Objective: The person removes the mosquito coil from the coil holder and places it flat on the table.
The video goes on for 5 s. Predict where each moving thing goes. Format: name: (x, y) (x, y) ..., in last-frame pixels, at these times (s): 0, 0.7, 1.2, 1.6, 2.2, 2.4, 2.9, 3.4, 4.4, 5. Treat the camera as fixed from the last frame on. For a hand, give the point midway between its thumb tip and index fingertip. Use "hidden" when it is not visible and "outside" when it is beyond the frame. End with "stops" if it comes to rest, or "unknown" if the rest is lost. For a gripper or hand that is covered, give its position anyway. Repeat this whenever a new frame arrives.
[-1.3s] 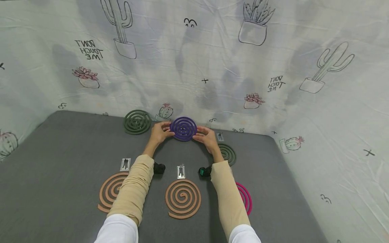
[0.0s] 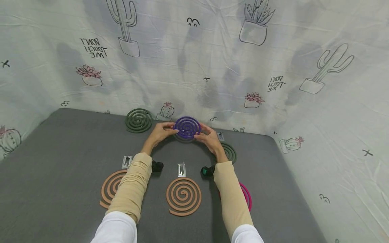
purple mosquito coil: (187, 128) (187, 129) (187, 129) (187, 130) (187, 132) (187, 132) (187, 134) (187, 137) (187, 142) (187, 143)
left hand: (173, 127) (172, 126) (172, 126) (173, 128) (175, 131) (175, 132) (173, 133) (173, 136) (174, 140) (173, 142)
right hand: (195, 130) (196, 132) (197, 131) (195, 133) (197, 134) (196, 135) (195, 136) (196, 139) (195, 144) (196, 146)

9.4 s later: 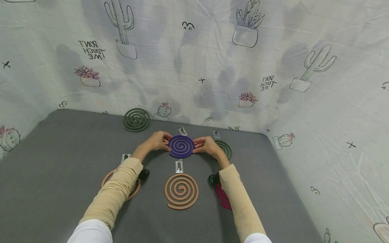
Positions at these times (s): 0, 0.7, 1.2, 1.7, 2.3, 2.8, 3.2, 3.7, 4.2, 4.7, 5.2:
left hand: (168, 144) (168, 145) (168, 143) (155, 135) (120, 124) (111, 118) (117, 119) (119, 119) (120, 120) stops
right hand: (191, 148) (191, 148) (192, 148) (194, 146) (186, 138) (166, 125) (148, 122) (145, 121) stops

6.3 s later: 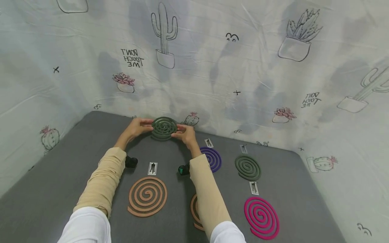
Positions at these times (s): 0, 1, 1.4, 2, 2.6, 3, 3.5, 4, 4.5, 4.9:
dark green mosquito coil: (164, 128) (164, 128) (164, 128) (164, 132) (163, 136) (163, 137) (164, 139) (163, 141) (162, 144) (162, 146)
left hand: (150, 125) (149, 125) (149, 126) (150, 129) (148, 132) (150, 134) (149, 136) (148, 138) (147, 142) (147, 143)
right hand: (172, 130) (172, 130) (172, 132) (173, 134) (172, 137) (172, 139) (173, 141) (172, 142) (172, 145) (171, 147)

